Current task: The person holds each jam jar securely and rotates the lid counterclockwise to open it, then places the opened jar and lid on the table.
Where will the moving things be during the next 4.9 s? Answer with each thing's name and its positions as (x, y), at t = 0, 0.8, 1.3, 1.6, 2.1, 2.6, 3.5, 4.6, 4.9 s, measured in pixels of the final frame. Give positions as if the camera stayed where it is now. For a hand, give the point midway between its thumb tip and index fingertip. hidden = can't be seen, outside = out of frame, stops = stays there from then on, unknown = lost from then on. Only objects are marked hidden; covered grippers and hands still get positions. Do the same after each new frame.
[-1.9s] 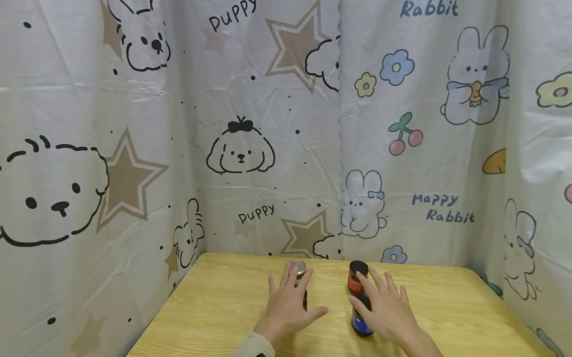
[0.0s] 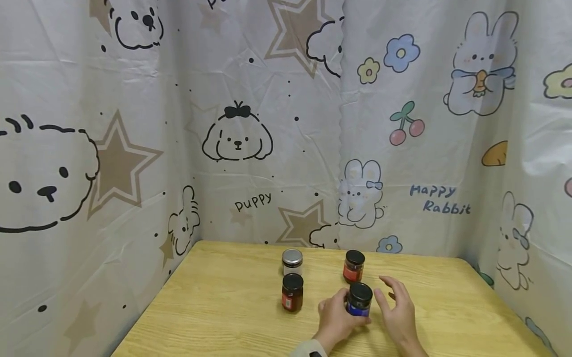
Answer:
glass jam jar with blue label: (358, 305) (357, 303) (354, 302) (345, 292) (319, 267) (314, 261) (317, 266) stops
black jar lid with white inside: (360, 292) (360, 291) (360, 291) (354, 281) (330, 255) (331, 251) (337, 258) stops
left hand: (360, 302) (357, 298) (355, 301) (347, 291) (323, 265) stops
right hand: (374, 279) (379, 277) (381, 272) (374, 259) (351, 245) (340, 243) (335, 249) stops

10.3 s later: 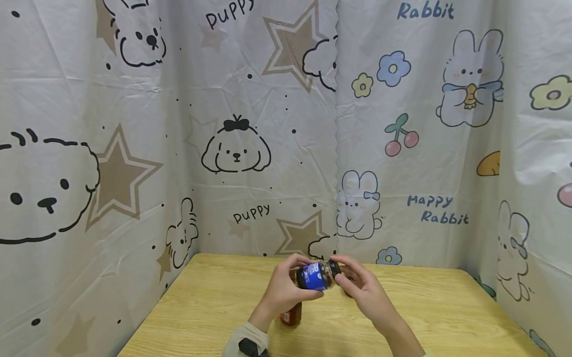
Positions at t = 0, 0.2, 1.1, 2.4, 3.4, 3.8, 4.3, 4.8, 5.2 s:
right hand: (331, 263) (330, 263) (332, 270) (333, 275) (333, 261) (331, 265) stops

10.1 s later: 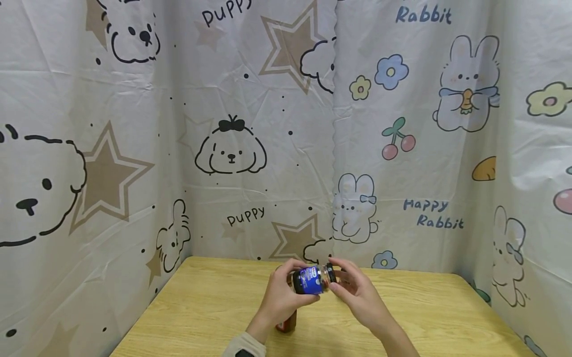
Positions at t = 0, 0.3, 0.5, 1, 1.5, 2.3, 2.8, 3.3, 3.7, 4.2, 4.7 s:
black jar lid with white inside: (332, 275) (332, 276) (332, 276) (333, 274) (338, 272) (342, 270) (342, 271) (339, 271) (339, 274) (339, 277) (340, 282)
right hand: (326, 268) (327, 271) (327, 271) (331, 270) (335, 268) (341, 266) (338, 267) (337, 268) (336, 272) stops

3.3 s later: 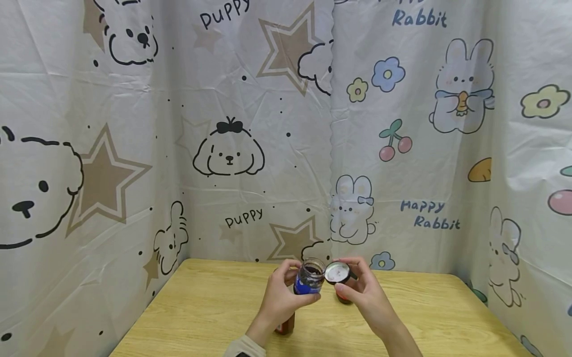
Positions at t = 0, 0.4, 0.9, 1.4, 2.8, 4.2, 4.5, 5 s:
glass jam jar with blue label: (308, 281) (309, 281) (308, 282) (313, 284) (337, 301) (356, 321) stops
black jar lid with white inside: (337, 273) (337, 275) (337, 279) (338, 283) (381, 304) (387, 333) stops
left hand: (312, 278) (312, 278) (312, 279) (316, 279) (338, 296) (358, 318) stops
right hand: (335, 270) (334, 273) (331, 272) (331, 274) (371, 298) (376, 325) stops

